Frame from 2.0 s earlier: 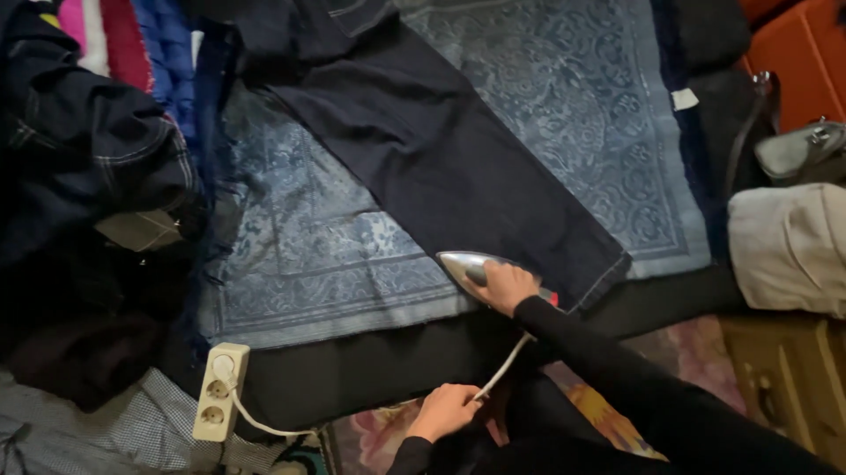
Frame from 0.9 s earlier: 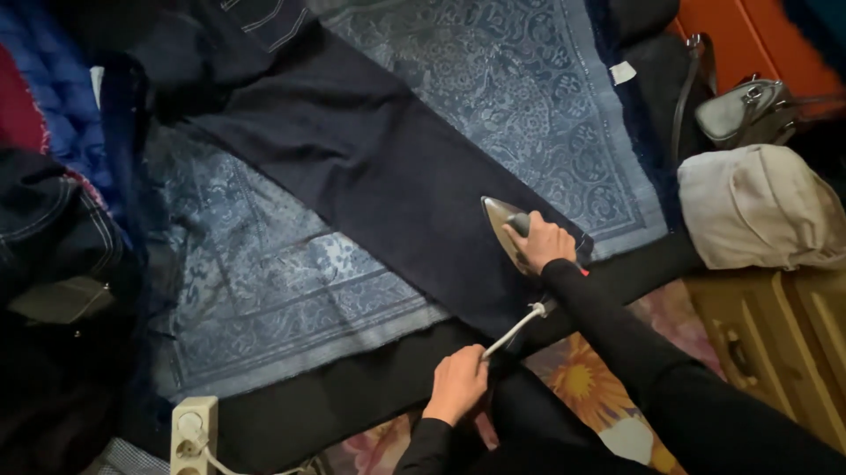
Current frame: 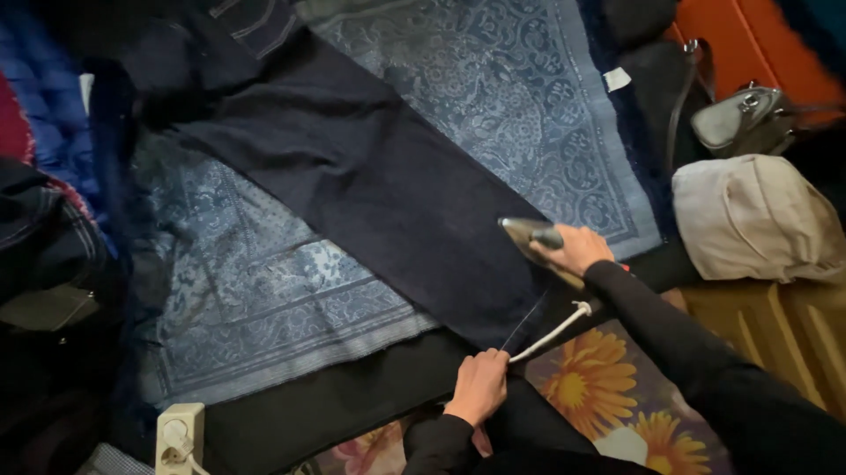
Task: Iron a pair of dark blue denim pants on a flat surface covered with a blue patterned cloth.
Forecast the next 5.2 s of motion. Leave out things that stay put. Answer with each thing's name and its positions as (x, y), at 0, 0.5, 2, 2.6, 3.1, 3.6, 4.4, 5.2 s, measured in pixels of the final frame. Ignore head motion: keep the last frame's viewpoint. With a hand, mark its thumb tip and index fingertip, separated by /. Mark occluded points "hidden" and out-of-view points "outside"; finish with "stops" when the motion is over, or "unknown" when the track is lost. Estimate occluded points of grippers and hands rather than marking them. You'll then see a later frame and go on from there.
silver clothes iron: (549, 249) (525, 216) (502, 242) (433, 185) (443, 187) (480, 167) (318, 158) (290, 169)
dark blue denim pants: (336, 156) (336, 156) (336, 156) (412, 223) (415, 227) (419, 219) (410, 195) (372, 197)
left hand: (503, 371)/(504, 367) (494, 366)/(495, 353) (635, 405)/(642, 390) (308, 193)/(291, 201) (304, 203)/(302, 212) (305, 201)/(305, 207) (301, 193)/(302, 206) (282, 244)/(273, 241)
right hand: (536, 245)/(554, 238) (510, 209)/(537, 204) (486, 237)/(513, 229) (409, 178)/(439, 169) (430, 179)/(452, 171) (463, 152)/(490, 150) (290, 146)/(321, 140) (252, 154)/(284, 145)

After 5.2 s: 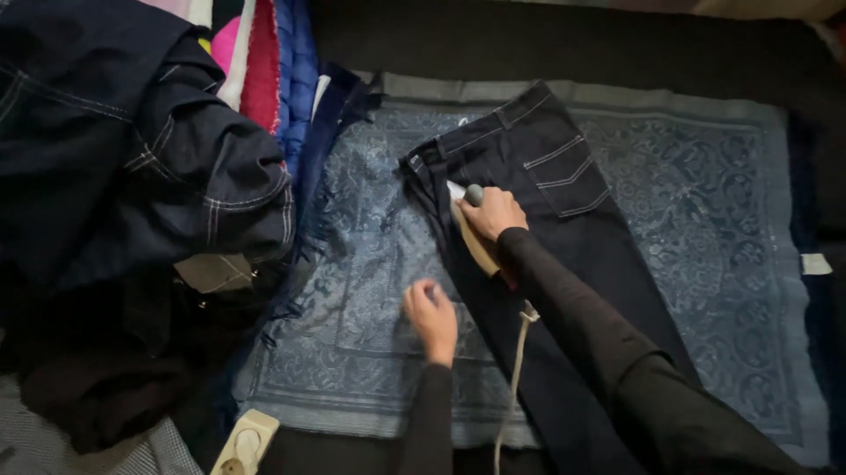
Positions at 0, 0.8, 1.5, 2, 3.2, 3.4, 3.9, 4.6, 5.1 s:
silver clothes iron: (478, 224) (456, 271) (489, 234) (481, 240) (555, 239) (538, 213) (566, 247) (561, 170) (591, 228)
left hand: (438, 286)/(431, 280) (429, 322)/(393, 302) (431, 321)/(397, 304) (430, 317)/(396, 302) (430, 320)/(396, 306) (431, 321)/(397, 307) (434, 323)/(400, 310) stops
right hand: (456, 200)/(480, 200) (442, 261)/(460, 257) (474, 222)/(499, 224) (468, 223)/(492, 222) (542, 226)/(568, 232) (525, 193)/(550, 195) (551, 233)/(574, 234) (552, 151)/(579, 154) (581, 207)/(598, 207)

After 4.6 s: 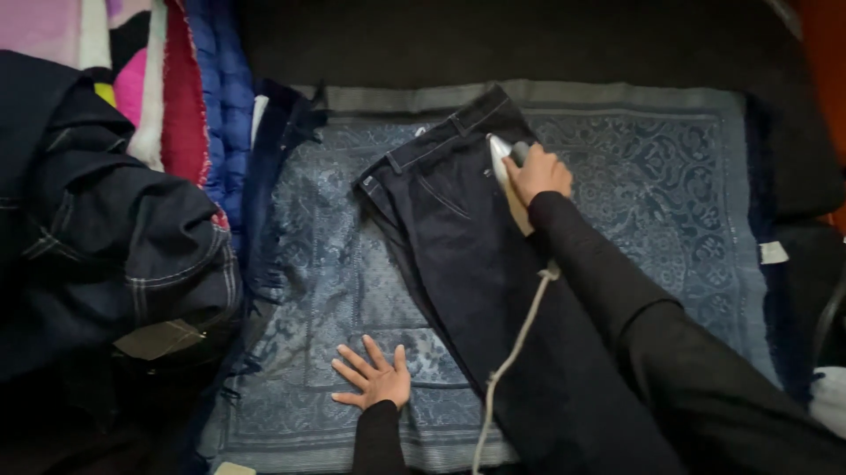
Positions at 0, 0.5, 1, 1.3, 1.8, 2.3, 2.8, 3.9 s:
silver clothes iron: (516, 178) (551, 236) (559, 250) (503, 273) (486, 274) (465, 297) (471, 323) (581, 280)
right hand: (505, 160)/(533, 160) (540, 216)/(557, 213) (549, 232)/(570, 231) (491, 262)/(510, 255) (471, 271)/(491, 262) (454, 289)/(468, 282) (454, 324)/(477, 317) (574, 256)/(589, 261)

